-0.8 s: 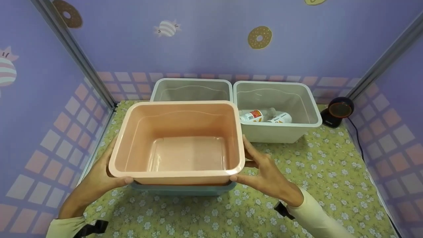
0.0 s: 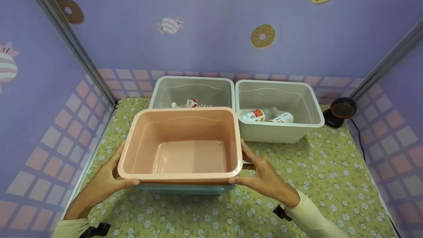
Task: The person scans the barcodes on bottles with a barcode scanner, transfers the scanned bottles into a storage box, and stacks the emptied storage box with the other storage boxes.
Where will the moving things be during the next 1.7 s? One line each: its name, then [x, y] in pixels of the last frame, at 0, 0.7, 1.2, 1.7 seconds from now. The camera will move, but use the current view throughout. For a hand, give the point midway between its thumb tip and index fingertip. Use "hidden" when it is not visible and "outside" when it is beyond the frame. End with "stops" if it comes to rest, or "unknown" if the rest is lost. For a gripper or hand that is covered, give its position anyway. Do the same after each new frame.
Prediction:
right hand: [233, 155] [233, 159] [232, 162] [232, 164]

